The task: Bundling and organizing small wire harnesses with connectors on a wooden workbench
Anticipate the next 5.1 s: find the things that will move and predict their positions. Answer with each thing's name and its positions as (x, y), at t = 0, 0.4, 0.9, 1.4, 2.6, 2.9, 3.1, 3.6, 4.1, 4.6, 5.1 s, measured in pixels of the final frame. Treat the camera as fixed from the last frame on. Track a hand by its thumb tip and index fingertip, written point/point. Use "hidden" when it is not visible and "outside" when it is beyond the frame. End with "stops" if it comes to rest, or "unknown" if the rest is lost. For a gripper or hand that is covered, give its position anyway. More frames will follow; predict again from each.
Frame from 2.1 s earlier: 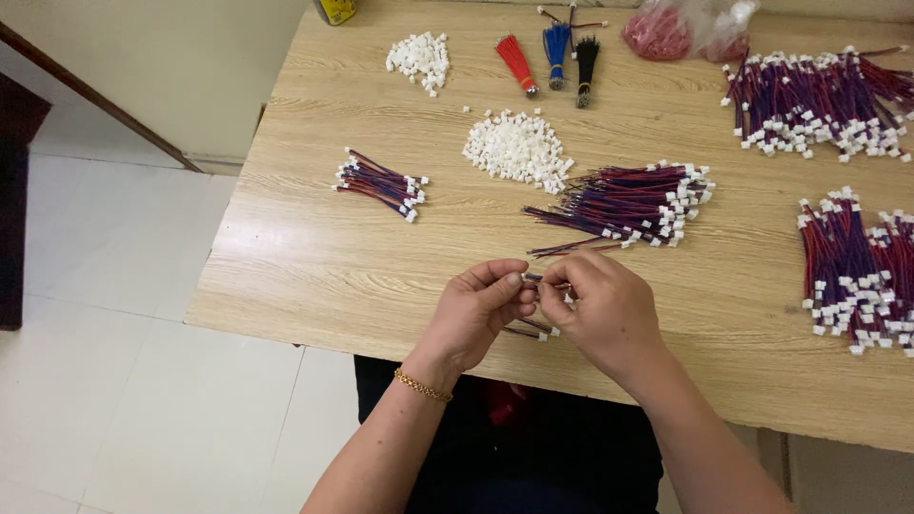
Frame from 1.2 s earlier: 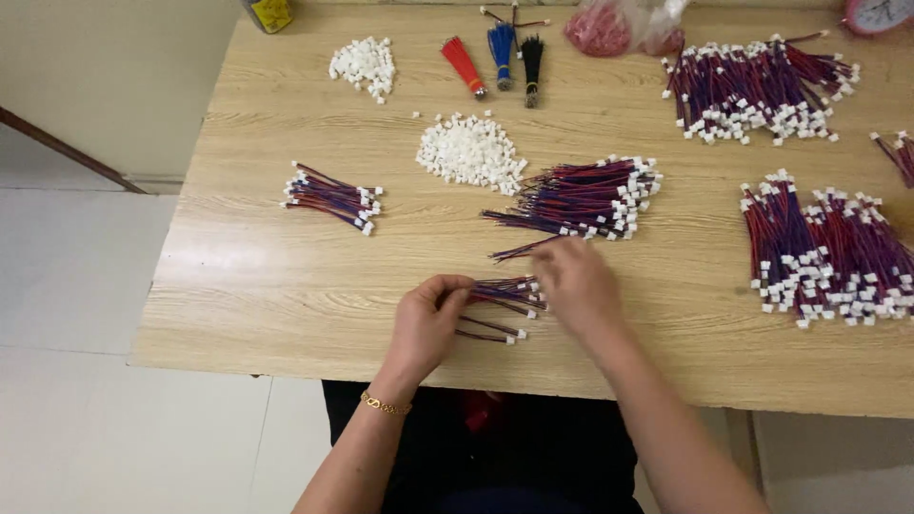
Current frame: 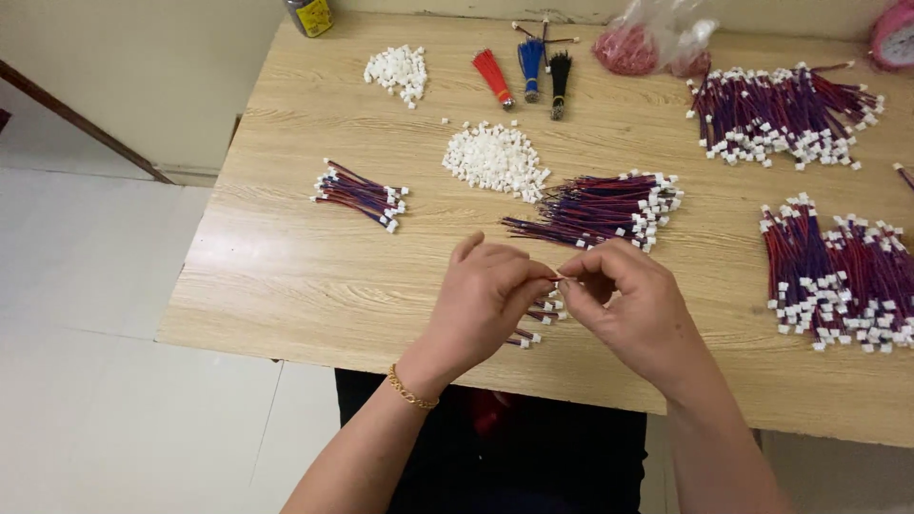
red, blue and black wire harness: (550, 278) (544, 276) (527, 286) (528, 293) (535, 288) (528, 286) (520, 285) (524, 280) (528, 280) (517, 280) (530, 246)
left hand: (548, 285)/(548, 275) (509, 282)/(519, 284) (508, 289)/(512, 292) (514, 293)/(520, 292) (504, 276)/(512, 281) (502, 277)/(504, 278) (503, 279)/(506, 281) (498, 276)/(508, 272) (506, 282)/(513, 273) (503, 280)/(506, 283) (482, 224)/(484, 221)
right hand: (561, 287)/(566, 277) (588, 281)/(586, 257) (545, 279)/(543, 275) (532, 296)/(529, 297) (541, 274)/(538, 280) (542, 282)/(528, 270) (525, 286)/(521, 285) (530, 285)/(528, 289) (530, 283)/(533, 285) (522, 286)/(523, 290) (531, 263)/(529, 269)

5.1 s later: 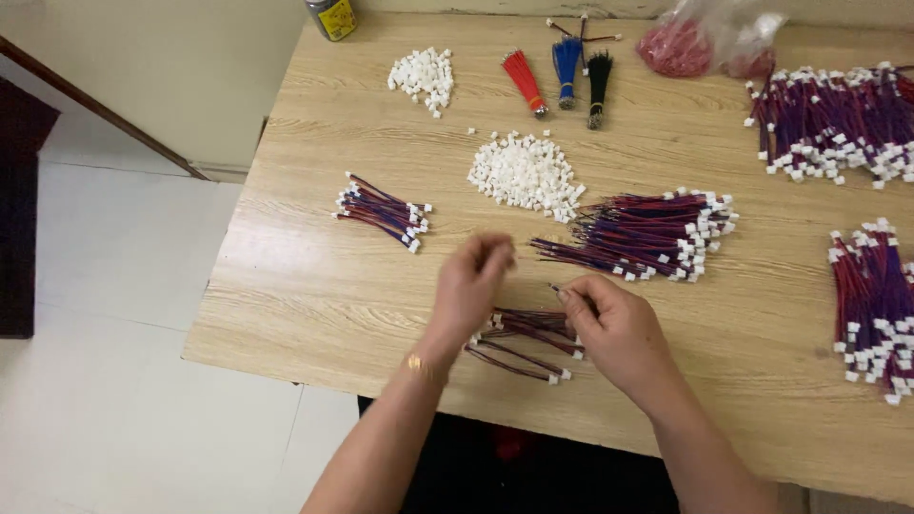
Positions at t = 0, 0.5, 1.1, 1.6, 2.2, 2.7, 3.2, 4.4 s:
red, blue and black wire harness: (563, 293) (565, 281) (556, 312) (551, 332) stops
small white plastic connector: hidden hidden (538, 301) (533, 319) (528, 324) (529, 324) (531, 326) hidden
left hand: (510, 253)/(512, 247) (508, 201)/(495, 198) (528, 299)/(533, 291) (522, 317)/(529, 307) (518, 325)/(526, 311) (520, 326)/(526, 312) (525, 328)/(529, 316) (531, 328)/(535, 318)
right hand: (563, 299)/(560, 305) (571, 286)/(568, 294) (558, 317)/(556, 320) (551, 339)/(553, 344) (550, 343)/(555, 348) (547, 343)/(551, 348) (551, 345)/(552, 347) (554, 336)/(548, 339)

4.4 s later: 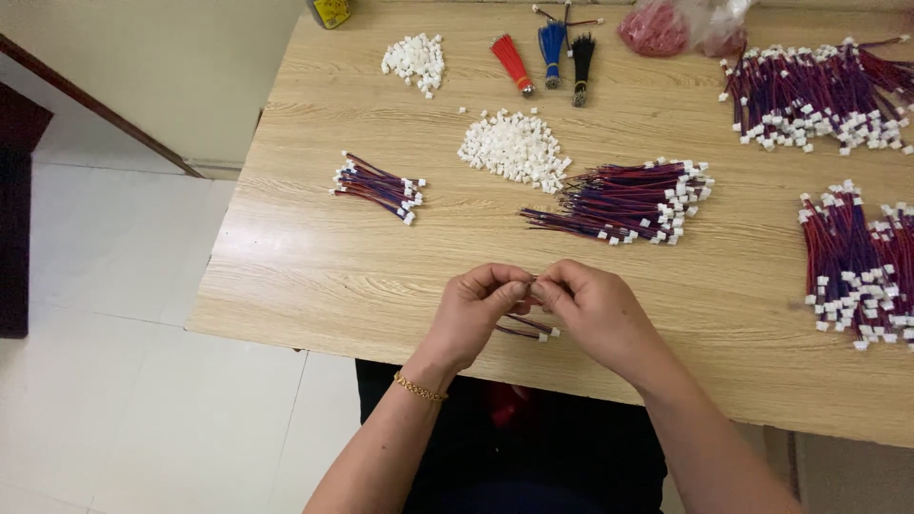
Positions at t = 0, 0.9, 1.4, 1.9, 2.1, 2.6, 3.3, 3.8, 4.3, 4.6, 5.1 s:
left hand: (522, 286)/(526, 277) (516, 279)/(522, 271) (520, 281)/(525, 272) (520, 280)/(526, 271) (520, 282)/(524, 271) (525, 287)/(529, 279) (527, 291)/(531, 283) (490, 281)/(494, 274) (483, 279)/(488, 271) (483, 279)/(487, 268) (563, 263)/(567, 227)
right hand: (543, 287)/(538, 291) (534, 289)/(544, 294) (541, 285)/(547, 292) (543, 289)/(540, 282) (548, 291)/(545, 288) (542, 299)/(543, 300) (542, 301)/(543, 302) (607, 255)/(610, 245) (588, 243)/(606, 231) (596, 240)/(606, 234) (576, 261)/(579, 247)

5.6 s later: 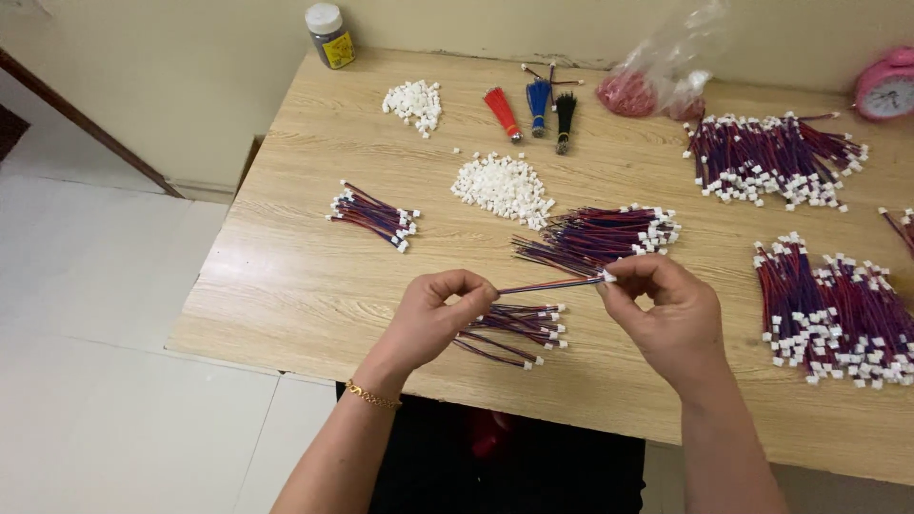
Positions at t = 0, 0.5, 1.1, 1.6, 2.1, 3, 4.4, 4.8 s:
red, blue and black wire harness: (550, 286) (526, 301) (526, 296) (528, 284) (552, 250) (555, 271) (524, 311) (523, 310)
small white plastic connector: hidden hidden hidden hidden hidden (519, 250) (505, 308) (506, 307)
left hand: (491, 294)/(496, 296) (520, 302)/(523, 305) (513, 296)/(515, 298) (511, 287)/(513, 290) (522, 234)/(519, 227) (515, 250)/(518, 242) (496, 304)/(504, 295) (495, 305)/(504, 296)
right hand: (604, 290)/(611, 269) (535, 300)/(528, 302) (534, 297)/(531, 302) (538, 282)/(532, 273) (559, 258)/(558, 259) (560, 275)/(558, 279) (523, 323)/(526, 328) (524, 320)/(527, 326)

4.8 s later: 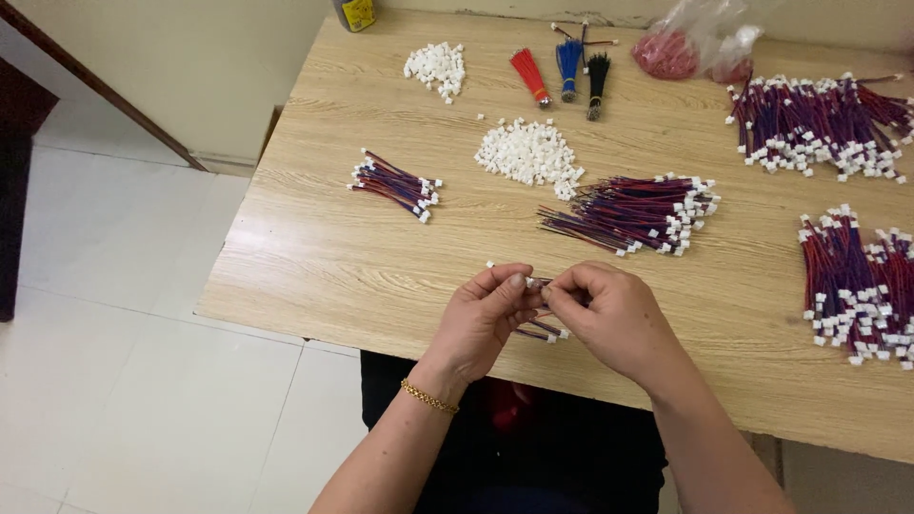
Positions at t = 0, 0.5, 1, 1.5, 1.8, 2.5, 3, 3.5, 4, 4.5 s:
left hand: (519, 279)/(528, 270) (522, 280)/(529, 269) (527, 276)/(532, 268) (531, 280)/(535, 270) (516, 268)/(523, 263) (515, 269)/(523, 263) (519, 270)/(526, 263) (517, 276)/(521, 268) (498, 279)/(502, 271) (556, 268)/(564, 234)
right hand: (550, 294)/(552, 300) (557, 293)/(558, 301) (554, 285)/(557, 293) (547, 283)/(547, 287) (538, 289)/(533, 284) (548, 280)/(555, 286) (551, 275)/(559, 283) (537, 280)/(544, 283) (611, 266)/(624, 253) (609, 255)/(609, 247)

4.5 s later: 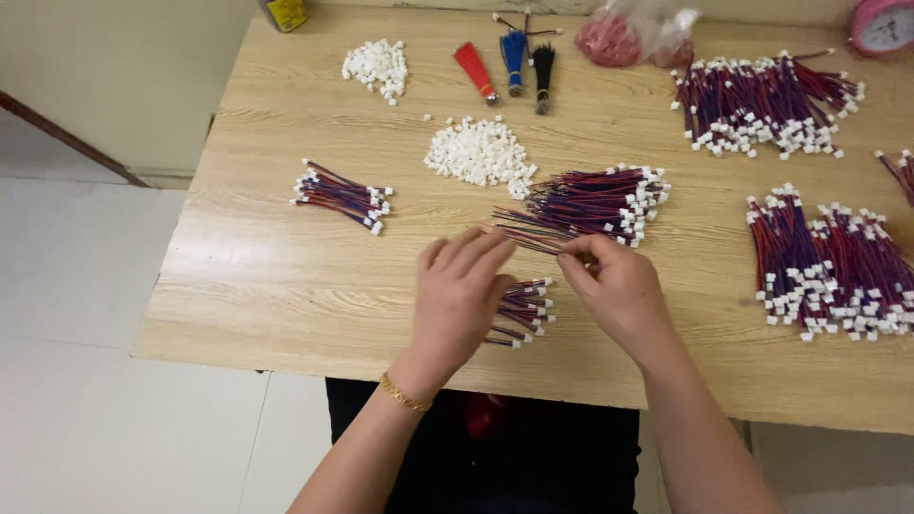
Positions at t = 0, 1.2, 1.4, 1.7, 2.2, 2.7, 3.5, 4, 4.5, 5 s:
red, blue and black wire harness: (528, 241) (507, 288) (510, 282) (510, 286) (508, 283) (545, 254) (558, 240) (517, 275) (508, 288) (510, 289)
small white plastic connector: hidden hidden hidden hidden hidden hidden (507, 184) (496, 272) (489, 284) (491, 285)
left hand: (510, 278)/(514, 244) (490, 286)/(483, 257) (477, 278)/(486, 270) (498, 283)/(500, 281) (494, 278)/(494, 277) (510, 206)/(512, 198) (507, 194)/(499, 187) (495, 277)/(489, 264) (492, 293)/(489, 275) (491, 295)/(490, 275)
right hand: (563, 258)/(563, 250) (513, 290)/(508, 294) (517, 290)/(512, 293) (519, 287)/(514, 291) (513, 281)/(504, 280) (548, 265)/(547, 265) (563, 256)/(563, 254) (521, 279)/(525, 282) (512, 294)/(516, 297) (513, 293)/(517, 297)

